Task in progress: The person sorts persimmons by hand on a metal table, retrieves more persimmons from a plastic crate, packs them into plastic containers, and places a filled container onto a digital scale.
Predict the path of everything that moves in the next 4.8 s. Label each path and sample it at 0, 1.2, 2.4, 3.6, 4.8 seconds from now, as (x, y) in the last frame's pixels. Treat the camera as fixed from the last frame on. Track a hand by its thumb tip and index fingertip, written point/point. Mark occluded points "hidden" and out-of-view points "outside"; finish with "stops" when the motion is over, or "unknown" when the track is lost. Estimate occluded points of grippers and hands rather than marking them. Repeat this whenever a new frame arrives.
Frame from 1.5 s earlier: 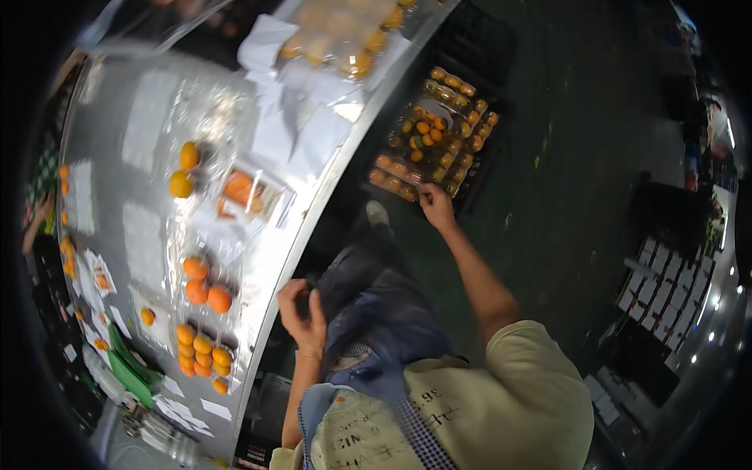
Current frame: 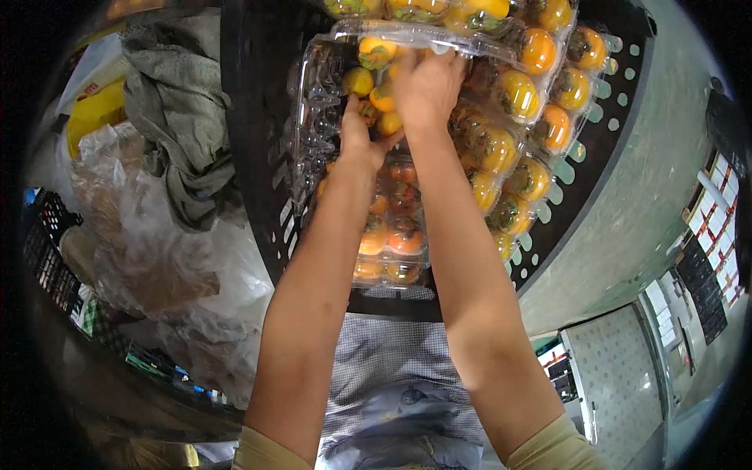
large handful of persimmons: (376, 88) (380, 90) (375, 107) outside (174, 443)
left hand: (353, 93)/(372, 95) (353, 81)/(366, 85) (339, 72)/(369, 68) outside (176, 437)/(169, 434)
right hand: (412, 52)/(435, 47) (410, 62)/(411, 76) (353, 54)/(361, 51) unknown

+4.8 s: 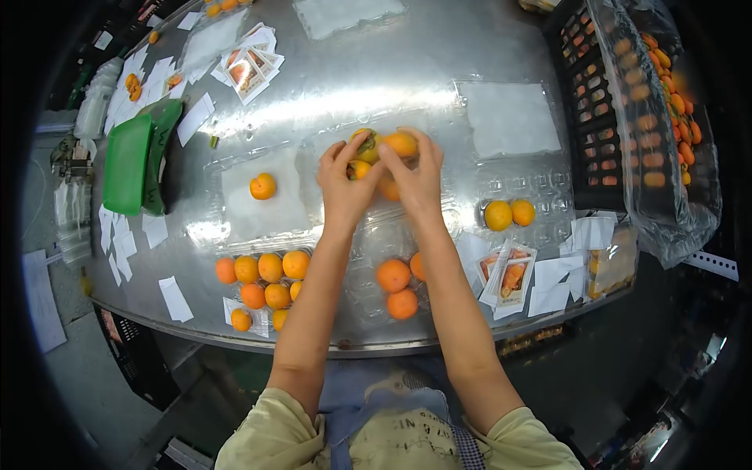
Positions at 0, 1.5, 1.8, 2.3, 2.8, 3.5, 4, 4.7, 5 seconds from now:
clear plastic clamshell container: (528, 286) (528, 286) (531, 303) (538, 303) (561, 291) (500, 338) (456, 351) (469, 348) (471, 349)
white padding sheet: hidden (544, 303) (544, 303) (545, 307) (586, 343) (526, 330) (479, 329) (491, 328) (491, 329)
small handful of persimmons: hidden hidden hidden hidden (560, 313) (560, 313) (521, 294) (534, 291) (534, 288)
left hand: (376, 164)/(364, 138) (545, 329)/(548, 312) (551, 304)/(565, 300) (560, 298)/(561, 296) (570, 304)/(564, 301) (512, 322)/(509, 320) (473, 323)/(463, 320) (488, 320)/(478, 318) (489, 319)/(479, 316)
right hand: (385, 148)/(405, 133) (523, 320)/(524, 316) (510, 301)/(506, 301) (529, 304)/(526, 303) (564, 347)/(564, 338) (564, 335)/(563, 332) (506, 290)/(514, 296) (534, 286)/(532, 289) (536, 288)/(530, 283)

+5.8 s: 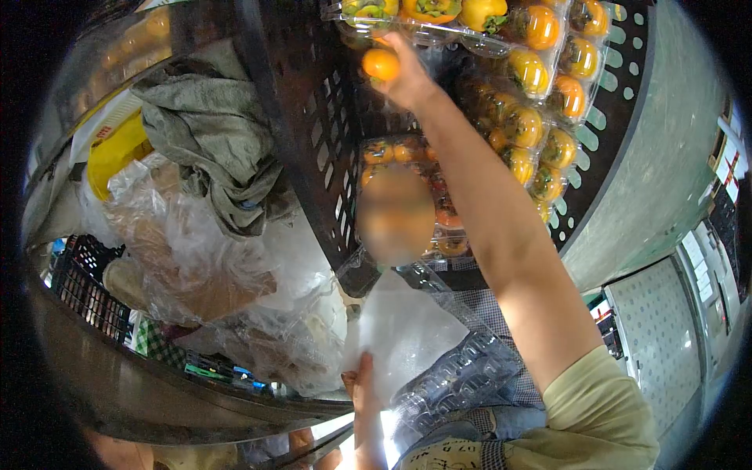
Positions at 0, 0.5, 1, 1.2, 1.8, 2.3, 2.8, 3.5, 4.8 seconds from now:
clear plastic clamshell container: (425, 350) (421, 350) (424, 350) (426, 348) (428, 356) (469, 370) (379, 449) (412, 421) (398, 428)
white padding sheet: (399, 329) (397, 327) (403, 327) (404, 326) (414, 332) (427, 433) outside (408, 454) (397, 444)
small handful of persimmons: (380, 63) (389, 58) (388, 62) (386, 58) (394, 82) (528, 383) outside (264, 452) (271, 443)
left hand: (369, 354)/(359, 350) (365, 350)/(358, 353) (365, 349)/(358, 360) (368, 348)/(364, 356) (381, 361)/(380, 361) (403, 417)/(397, 411) outside (422, 455)/(422, 447) (412, 447)/(405, 439)
right hand: (362, 68)/(373, 37) (398, 32)/(377, 36) (396, 30)/(374, 38) (403, 33)/(374, 40) (421, 57)/(369, 56) (564, 395)/(476, 381) outside (263, 467)/(260, 454) (399, 446)/(399, 446)

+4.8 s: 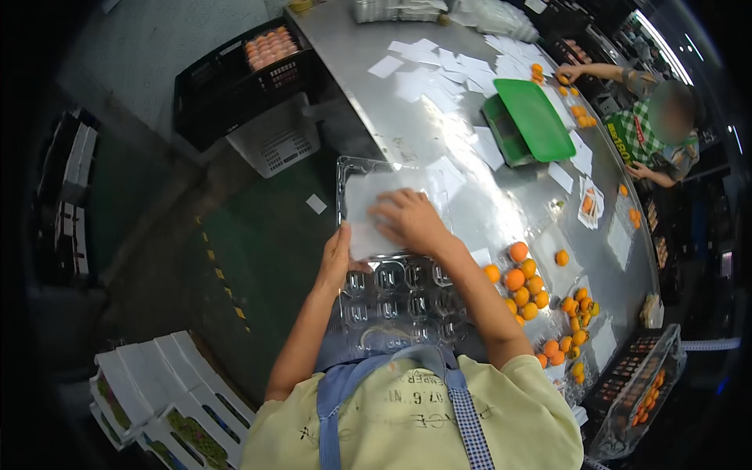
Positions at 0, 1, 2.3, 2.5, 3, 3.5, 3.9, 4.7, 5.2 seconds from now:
clear plastic clamshell container: (394, 256) (366, 128) outside outside outside outside stops
white padding sheet: (382, 214) (367, 89) outside outside outside outside outside outside hidden
left hand: (341, 223)/(365, 230) (338, 73)/(345, 87) outside outside outside (408, 10)/(414, 4) (417, 109)/(426, 105) (489, 250)/(496, 249) (507, 249)/(507, 239)
right hand: (386, 227)/(377, 212) (375, 67)/(372, 54) (426, 73)/(425, 70) (421, 82)/(420, 79) (416, 85)/(415, 83) (407, 103)/(409, 100) (404, 209)/(406, 204) (466, 330)/(469, 326) (569, 369)/(572, 366)

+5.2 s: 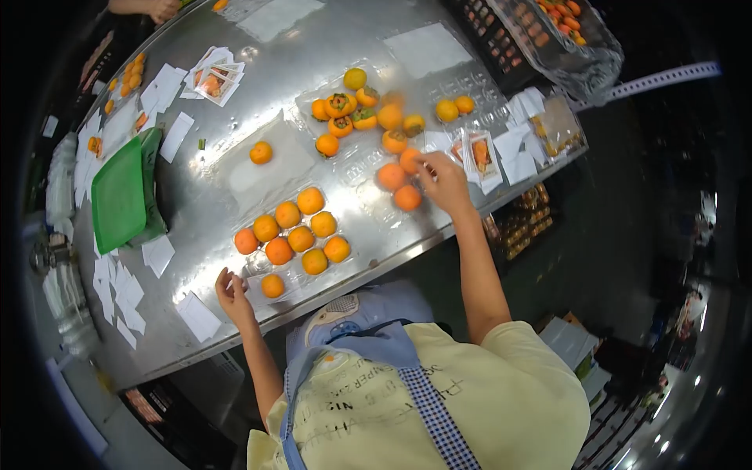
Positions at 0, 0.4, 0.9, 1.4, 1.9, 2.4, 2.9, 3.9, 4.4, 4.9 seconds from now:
orange persimmon: (341, 126) (341, 126) (354, 145) (349, 135) stops
orange persimmon: (321, 109) (321, 109) (321, 109) (321, 109) (318, 119) (279, 255) (283, 276) (290, 279) stops
left hand: (235, 276)/(226, 269) (232, 296)/(220, 290) (236, 297)/(228, 291) (235, 292)/(229, 286) (234, 284)/(226, 276) (256, 271)/(264, 247) (258, 291)/(271, 275) (261, 291)/(261, 284) stops
right hand: (421, 168)/(418, 160) (358, 107)/(353, 86) (351, 153)/(344, 125) (338, 120)/(341, 99) (306, 139)/(305, 111) (281, 279)/(257, 245) (284, 296)/(268, 271) (287, 291)/(266, 278) (292, 290)/(273, 274) (290, 287)/(272, 270)

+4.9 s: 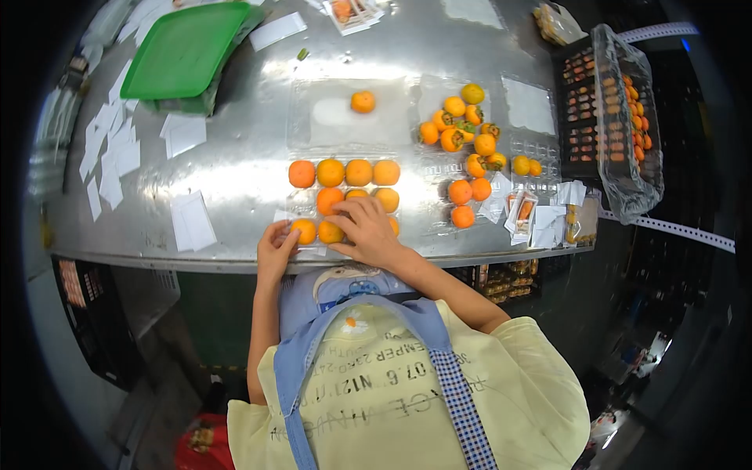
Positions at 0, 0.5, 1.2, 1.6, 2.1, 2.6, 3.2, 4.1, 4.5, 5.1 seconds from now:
yellow-orange persimmon: (474, 115) (475, 114) (492, 116) (480, 118) (473, 112) stops
orange persimmon: (429, 133) (429, 133) (429, 133) (429, 133) (434, 127) (373, 198) (363, 219) (350, 208) (300, 211) (293, 208)
left hand: (296, 231)/(290, 223) (267, 221)/(283, 220) (271, 221)/(283, 220) (272, 220)/(283, 220) (272, 221)/(283, 220) (361, 204)/(359, 176) (355, 235)/(355, 197) (325, 216)/(315, 191) (270, 223)/(263, 212) (286, 236)/(288, 228)
right hand: (339, 243)/(334, 218) (478, 116)/(490, 109) (511, 112)/(497, 101) (483, 115)/(496, 103) (439, 139)/(439, 116) (376, 220)/(377, 173) (382, 209)/(373, 197) (353, 228)/(354, 190) (304, 224)/(300, 194) (303, 206)/(305, 184)

